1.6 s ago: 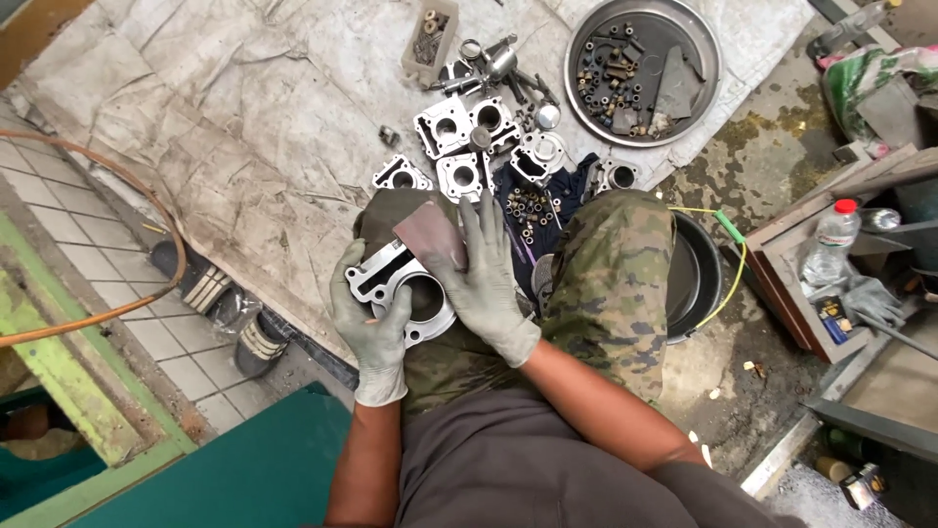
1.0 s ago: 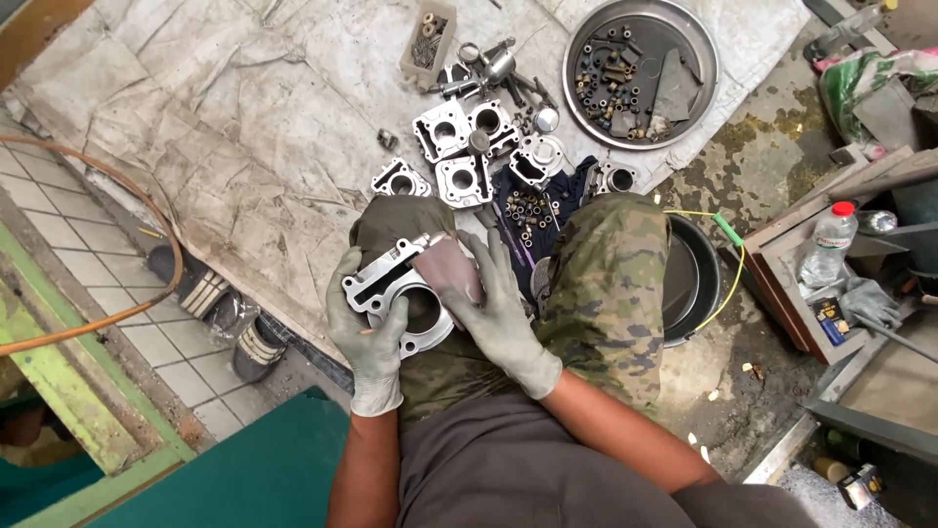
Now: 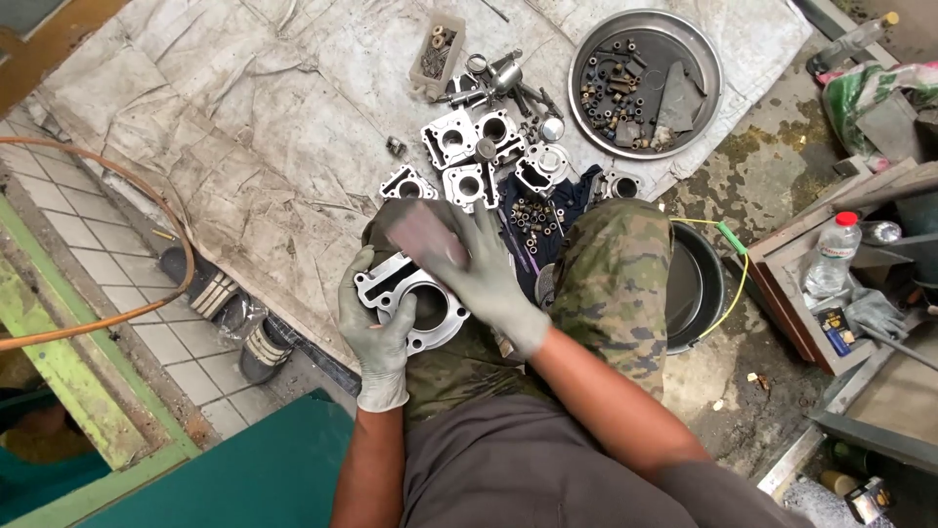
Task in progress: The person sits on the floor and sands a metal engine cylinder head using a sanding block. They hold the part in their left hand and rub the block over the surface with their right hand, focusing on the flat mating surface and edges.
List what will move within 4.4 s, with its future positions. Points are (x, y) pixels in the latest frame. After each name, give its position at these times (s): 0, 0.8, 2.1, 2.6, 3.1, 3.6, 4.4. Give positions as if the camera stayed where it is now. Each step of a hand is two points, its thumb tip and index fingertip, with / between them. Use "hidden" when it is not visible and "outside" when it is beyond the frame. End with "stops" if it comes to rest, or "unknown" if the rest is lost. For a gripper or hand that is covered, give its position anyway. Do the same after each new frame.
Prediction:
silver engine cylinder block: (412, 299) (418, 295) (443, 306) (423, 313) (407, 300) (410, 293) (413, 295)
reddish-brown sanding block: (427, 238) (480, 297) (493, 246) (494, 292) (500, 287) (449, 283) (447, 279)
left hand: (418, 295)/(364, 260) (426, 292)/(371, 255) (465, 339)/(402, 304) (462, 359)/(364, 314) (441, 335)/(358, 265) (449, 328)/(351, 260) (448, 332)/(350, 255)
right hand: (421, 259)/(447, 205) (462, 314)/(472, 293) (490, 252)/(488, 263) (503, 305)/(503, 319) (493, 290)/(490, 297) (443, 297)/(457, 249) (429, 349)/(428, 275)

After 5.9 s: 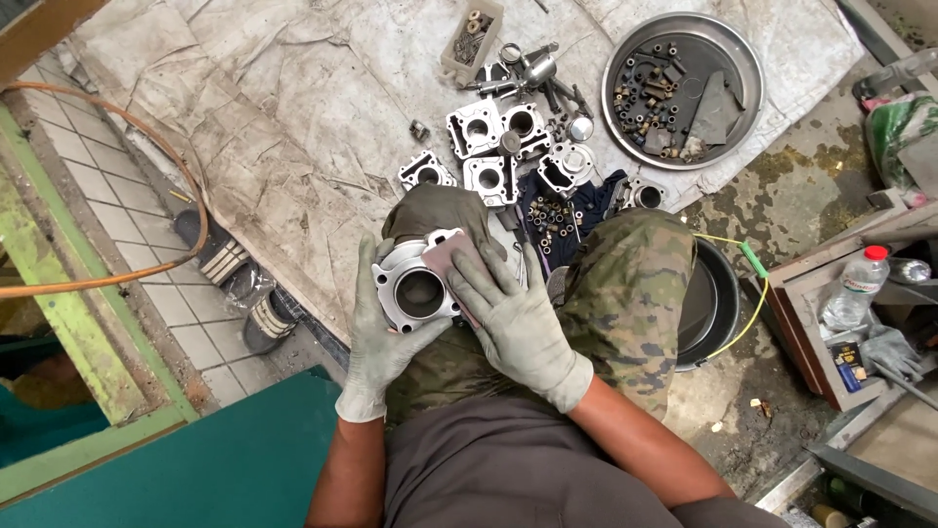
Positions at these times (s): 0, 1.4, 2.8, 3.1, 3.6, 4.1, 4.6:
reddish-brown sanding block: (457, 268) (467, 238) (456, 238) (462, 278) (463, 265) (458, 263) (448, 239)
right hand: (470, 318)/(447, 269) (460, 287)/(448, 239) (457, 281)/(442, 235) (445, 351)/(444, 277) (454, 312)/(440, 264) (444, 326)/(438, 268) (462, 286)/(432, 255)

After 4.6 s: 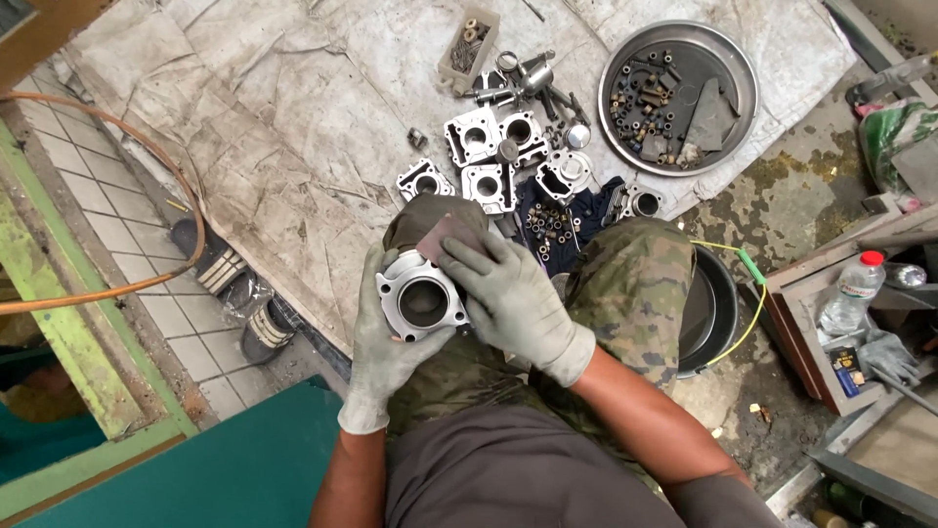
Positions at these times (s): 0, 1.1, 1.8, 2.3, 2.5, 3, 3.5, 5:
reddish-brown sanding block: (450, 246) (444, 238) (441, 237) (459, 273) (460, 276) (449, 256) (448, 260) (447, 236)
right hand: (465, 293)/(435, 262) (443, 285)/(429, 243) (442, 286)/(429, 245) (473, 320)/(455, 297) (488, 313)/(462, 287) (480, 289)/(454, 271) (483, 309)/(450, 275) (455, 288)/(439, 238)

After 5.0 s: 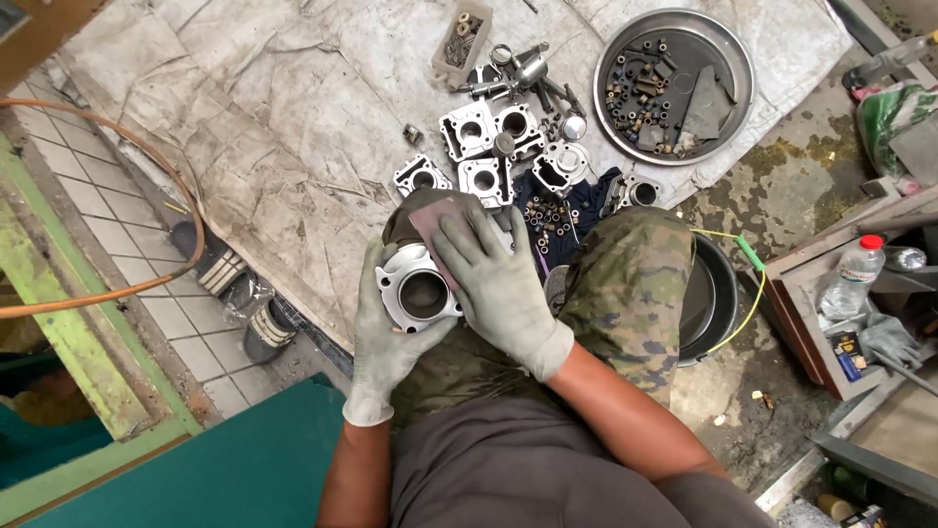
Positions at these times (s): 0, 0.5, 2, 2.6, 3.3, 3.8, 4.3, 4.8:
reddish-brown sanding block: (441, 230) (443, 268) (437, 237) (444, 242) (475, 302) (454, 268) (456, 254) (455, 232)
right hand: (451, 282)/(433, 232) (459, 306)/(436, 263) (419, 319)/(424, 243) (422, 330)/(428, 247) (492, 334)/(457, 286) (459, 309)/(434, 264) (455, 288)/(436, 245) (452, 266)/(440, 222)

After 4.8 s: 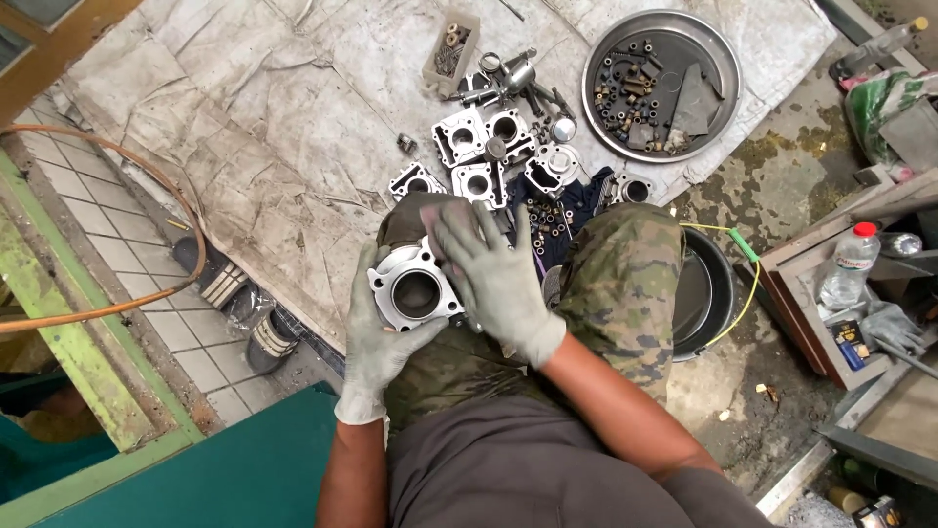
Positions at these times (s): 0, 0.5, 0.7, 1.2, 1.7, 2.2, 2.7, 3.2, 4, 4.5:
reddish-brown sanding block: (447, 232) (448, 232) (465, 250) (453, 232) (450, 254) (433, 234) (472, 237) (483, 307) (438, 227) (476, 227)
right hand: (445, 265)/(432, 222) (448, 270)/(435, 225) (460, 290)/(449, 246) (462, 266)/(448, 224) (450, 284)/(433, 242) (441, 285)/(421, 246) (485, 271)/(467, 227) (488, 340)/(469, 302) (460, 268)/(436, 226) (476, 245)/(463, 219)

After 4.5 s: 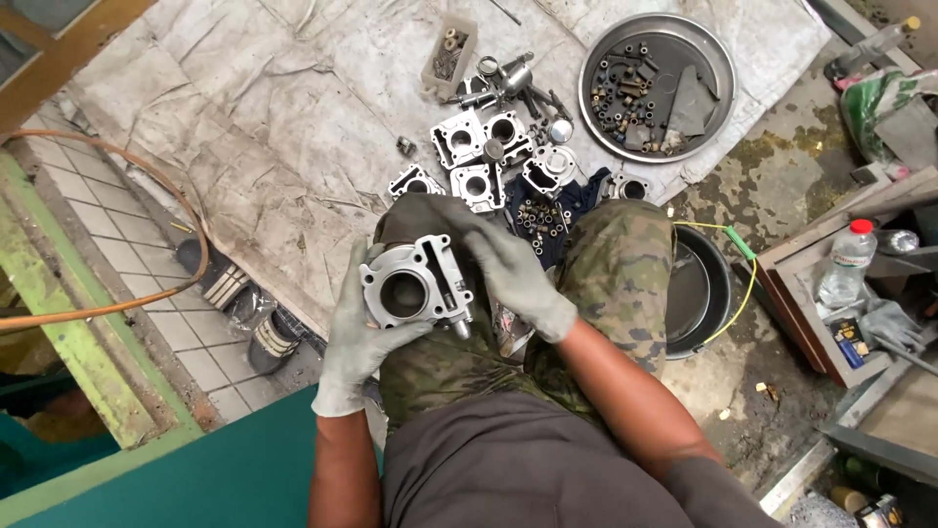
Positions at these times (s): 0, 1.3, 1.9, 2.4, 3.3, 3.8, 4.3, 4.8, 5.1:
reddish-brown sanding block: (463, 223) hidden (404, 232) (414, 228) (453, 264) (429, 239) (450, 254) (417, 224) (418, 232)
left hand: (437, 332)/(360, 242) (453, 339)/(353, 263) (440, 329)/(389, 249) (444, 336)/(368, 241) (461, 343)/(376, 257) (451, 334)/(364, 250) (452, 334)/(367, 249) (449, 328)/(359, 248) (450, 338)/(369, 249)
right hand: (463, 240)/(451, 215) (477, 279)/(458, 246) (427, 274)/(402, 236) (416, 315)/(414, 230) (430, 341)/(435, 261) (423, 313)/(423, 243) (428, 337)/(432, 250) (411, 288)/(417, 222) (415, 305)/(419, 236)

